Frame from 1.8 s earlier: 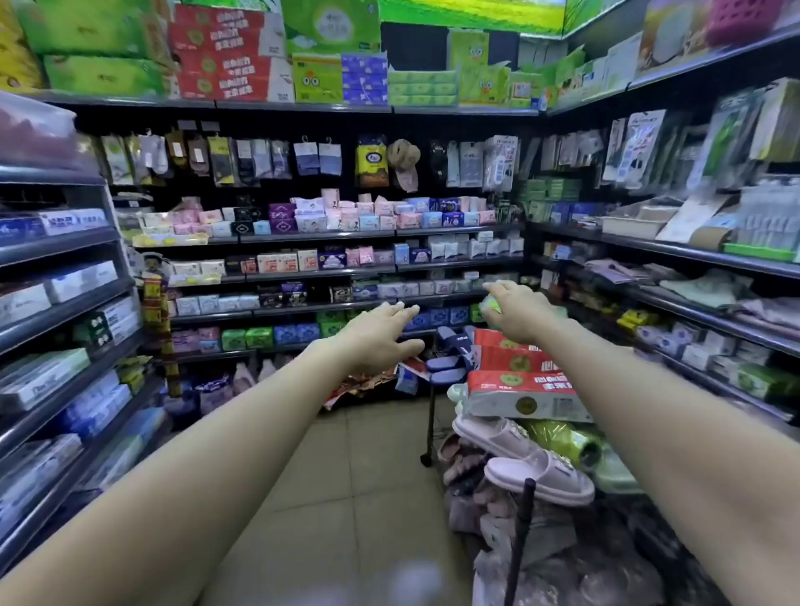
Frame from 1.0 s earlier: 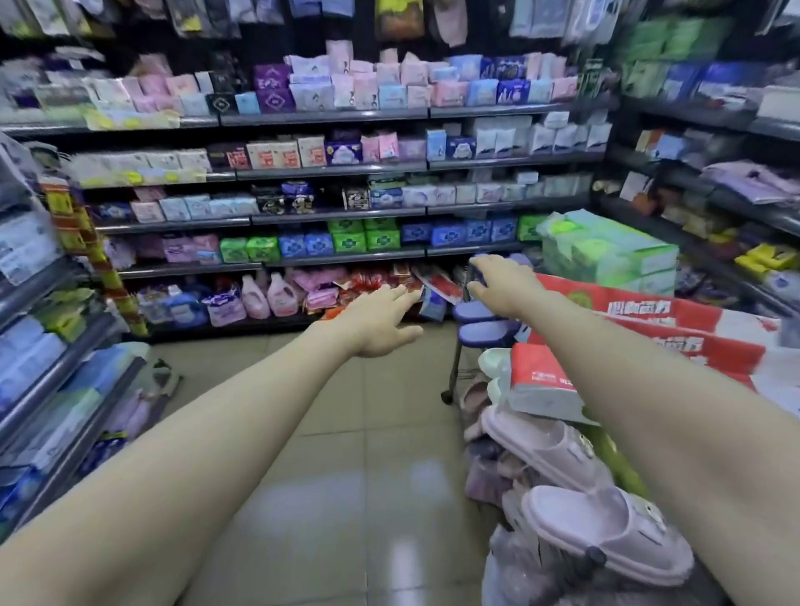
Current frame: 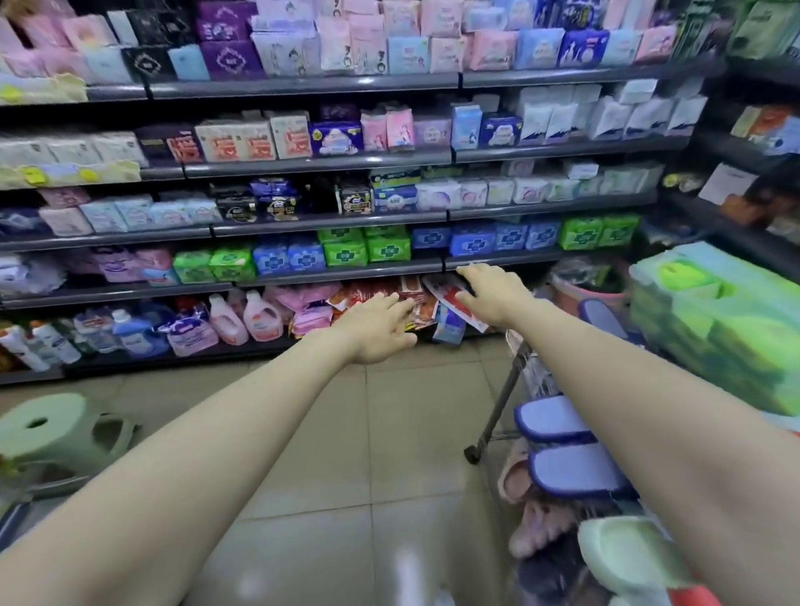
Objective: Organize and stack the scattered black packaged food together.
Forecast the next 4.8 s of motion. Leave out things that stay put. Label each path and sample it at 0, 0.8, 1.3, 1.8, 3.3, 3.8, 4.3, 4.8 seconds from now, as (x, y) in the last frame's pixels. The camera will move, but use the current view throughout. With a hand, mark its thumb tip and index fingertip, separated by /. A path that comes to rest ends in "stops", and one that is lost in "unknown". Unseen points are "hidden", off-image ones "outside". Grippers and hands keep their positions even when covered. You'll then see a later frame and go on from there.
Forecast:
left hand: (415, 333)/(410, 293) (363, 224)/(358, 207) (283, 205)/(277, 192) (193, 206)/(178, 198) outside outside outside outside
right hand: (456, 288)/(458, 263) (391, 211)/(392, 198) (304, 195)/(302, 185) (201, 199)/(191, 192) outside outside outside outside

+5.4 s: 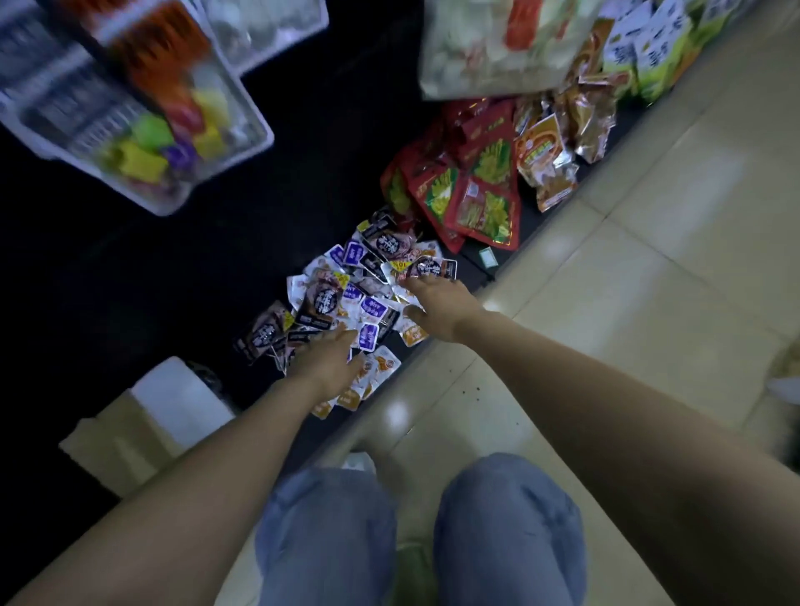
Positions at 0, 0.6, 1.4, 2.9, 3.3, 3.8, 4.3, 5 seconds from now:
black snack packet: (309, 329) (309, 329) (309, 329) (367, 331) (353, 344) (331, 362) (362, 336) (337, 365)
black snack packet: hidden hidden hidden (281, 362) (281, 362) (281, 362) (290, 363) (290, 414)
left hand: (363, 353)/(354, 324) (338, 380)/(330, 357) (324, 383)/(324, 366) (306, 368)/(286, 355) (294, 375)/(286, 381) (286, 360)/(286, 358) (312, 375)/(309, 357) (290, 392)/(282, 392)
right hand: (406, 307)/(403, 277) (369, 358)/(367, 336) (348, 357)/(351, 349) (342, 336)/(359, 325) (335, 360)/(342, 349) (314, 369)/(325, 349) (350, 340)/(357, 334) (327, 372)/(332, 363)

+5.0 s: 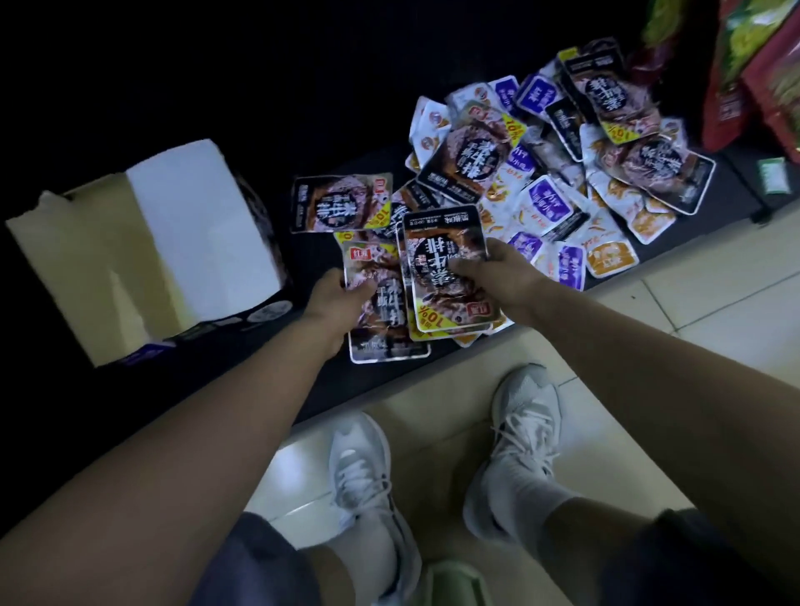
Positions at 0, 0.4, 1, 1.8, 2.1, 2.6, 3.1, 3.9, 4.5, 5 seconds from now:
black snack packet: (448, 269) (379, 330) (332, 376) (233, 390) (222, 380) (222, 380) (222, 380) (222, 380) (222, 380) hidden
black snack packet: (341, 204) (341, 204) (341, 204) (341, 204) (341, 204) (341, 204) (362, 266) (387, 307) (295, 386) (227, 385)
black snack packet: (416, 200) (416, 200) (416, 200) (416, 200) (416, 200) (408, 250) (426, 286) (427, 274) (275, 328) (260, 408)
left hand: (372, 276)/(356, 276) (350, 324)/(350, 333) (269, 420)/(259, 398) (252, 428)/(245, 394) (330, 348)/(334, 321) (397, 308)/(399, 283) (379, 295)/(380, 280) (359, 293)/(361, 292) (217, 414)/(214, 392) (224, 415)/(227, 379)
right hand: (447, 263)/(456, 254) (378, 333)/(404, 291) (330, 381)/(335, 361) (302, 372)/(297, 354) (394, 301)/(385, 265) (424, 279)/(438, 271) (435, 276)/(455, 263) (430, 296)/(419, 280) (289, 401)/(279, 383) (286, 362)/(270, 353)

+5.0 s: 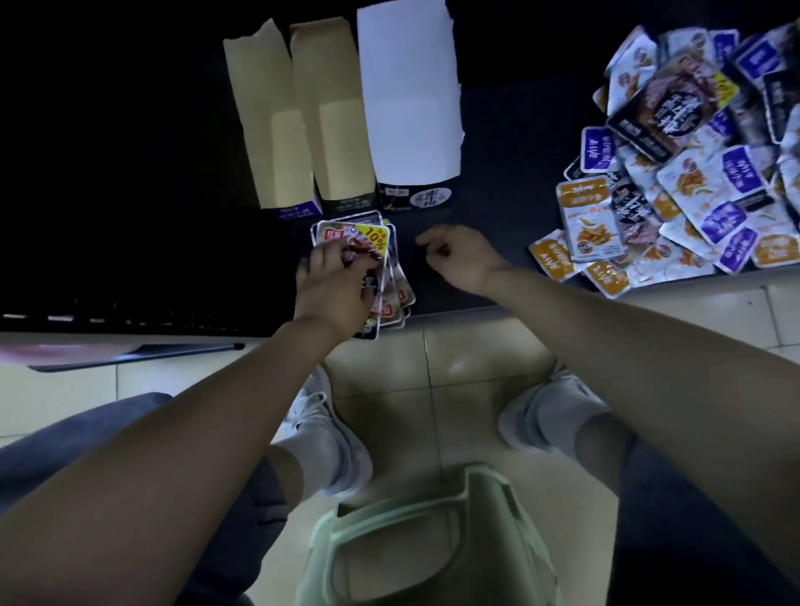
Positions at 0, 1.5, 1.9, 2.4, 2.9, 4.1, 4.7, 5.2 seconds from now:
black snack packet: (355, 265) (342, 250) (342, 250) (342, 250) hidden hidden hidden hidden
black snack packet: (634, 210) (633, 227) (618, 222) (513, 244) (372, 271) (325, 260) (325, 260) hidden
black snack packet: hidden (614, 193) (573, 218) (474, 233) (327, 248) (299, 242) hidden hidden
white and orange snack sachet: (590, 217) (545, 194) (534, 188) (534, 188) (534, 188) (534, 188) (534, 188) (587, 163)
left hand: (368, 285)/(371, 256) (594, 187)/(597, 196) (578, 232)/(563, 243) (490, 252)/(485, 249) (324, 285)/(324, 290) (429, 281)/(434, 254) (564, 252)/(586, 216) (569, 224)/(589, 171)
right hand: (435, 255)/(416, 244) (635, 250)/(659, 202) (606, 263)/(626, 220) (554, 223)/(575, 210) (406, 273)/(413, 242) (555, 270)/(565, 225) (612, 266)/(619, 212) (619, 251)/(629, 194)

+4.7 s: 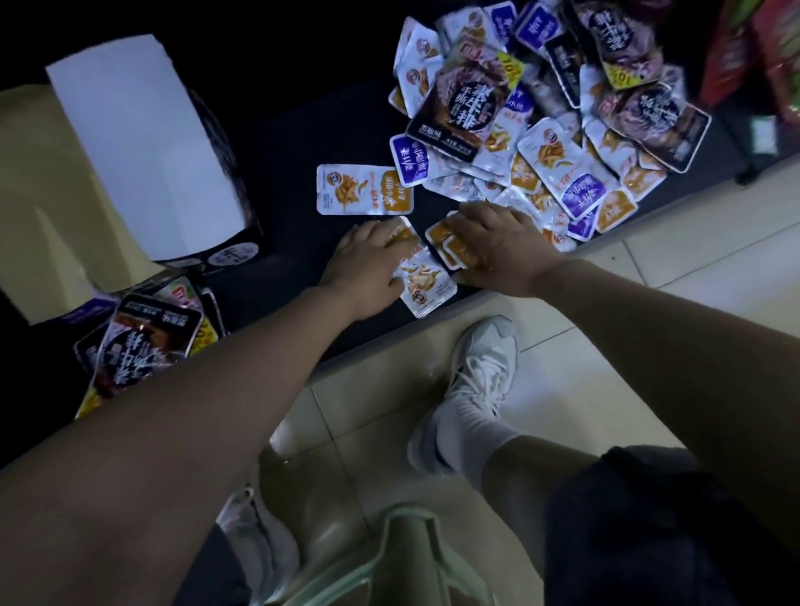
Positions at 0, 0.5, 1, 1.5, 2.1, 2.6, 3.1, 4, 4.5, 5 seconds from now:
black snack packet: (466, 100) (466, 100) (466, 100) (450, 142) (475, 143) (429, 160) hidden hidden hidden hidden
black snack packet: hidden hidden hidden hidden hidden (543, 131) (471, 175) (486, 150) (482, 183) (490, 196)
black snack packet: (616, 35) (616, 35) (616, 35) (616, 35) (616, 35) (616, 35) (616, 35) (576, 69) (502, 116) (518, 138)
white and orange snack sachet: (364, 190) (378, 185) (412, 196) (346, 207) stops
left hand: (402, 273)/(416, 228) (402, 241)/(408, 180) (404, 177)/(401, 183) (457, 144)/(405, 108) (474, 139)/(453, 111) (428, 151)/(403, 138) (477, 134)/(454, 142) (492, 117)/(442, 97) (469, 105)/(460, 123) (505, 137)/(457, 66)
right hand: (456, 273)/(448, 215) (460, 255)/(456, 192) (460, 212)/(463, 187) (499, 173)/(486, 144) (515, 179)/(532, 142) (563, 111)/(566, 123) (499, 147)/(510, 164) (582, 108)/(595, 62) (513, 166)/(511, 132) (566, 155)/(585, 111)

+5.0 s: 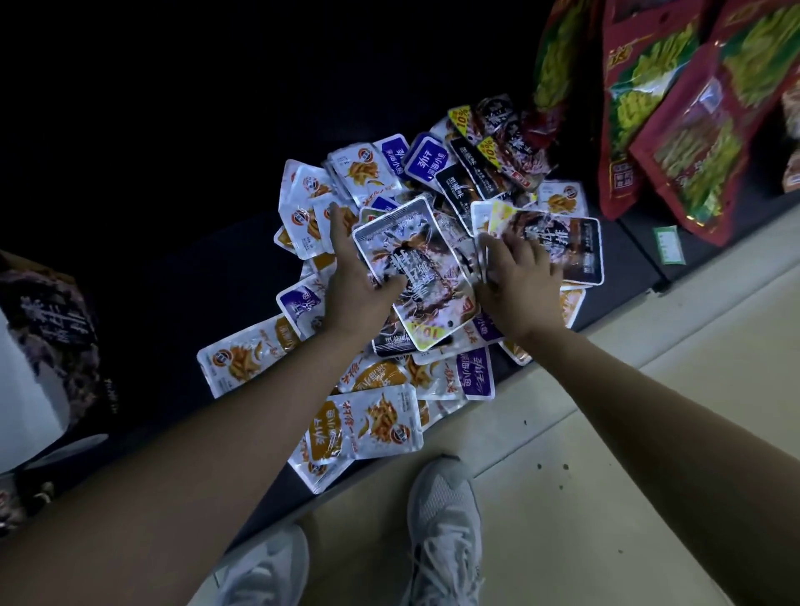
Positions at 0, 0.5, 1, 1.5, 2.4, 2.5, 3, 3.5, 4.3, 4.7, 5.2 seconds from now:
black snack packet: (416, 274) (405, 232) (393, 200) (387, 193) hidden hidden hidden hidden hidden hidden hidden
black snack packet: (548, 242) (431, 290) (411, 282) (406, 277) (416, 334) (415, 326) (417, 325) hidden hidden hidden hidden
black snack packet: (458, 191) (458, 191) (458, 191) (439, 216) (384, 261) (388, 257) (386, 255) (328, 369) hidden hidden hidden
black snack packet: (500, 162) (500, 162) (500, 162) (500, 162) (500, 162) (500, 162) (477, 172) (339, 295) (157, 486) outside outside
left hand: (400, 275)/(339, 209) (394, 246)/(394, 236) (400, 261)/(369, 208) (391, 257)/(368, 211) (381, 248)/(326, 199) (382, 241)/(326, 192) (382, 240)/(326, 192) (301, 300)/(303, 278) (198, 428)/(166, 388) (41, 564)/(43, 526) outside
right hand: (474, 280)/(488, 235) (433, 252)/(428, 268) (440, 238)/(437, 211) (457, 234)/(441, 222) (457, 241)/(445, 216) (463, 224)/(460, 196) (482, 224)/(462, 212) (382, 339)/(358, 342) (208, 451)/(281, 361) (58, 593)/(143, 525) (83, 553)/(153, 507)

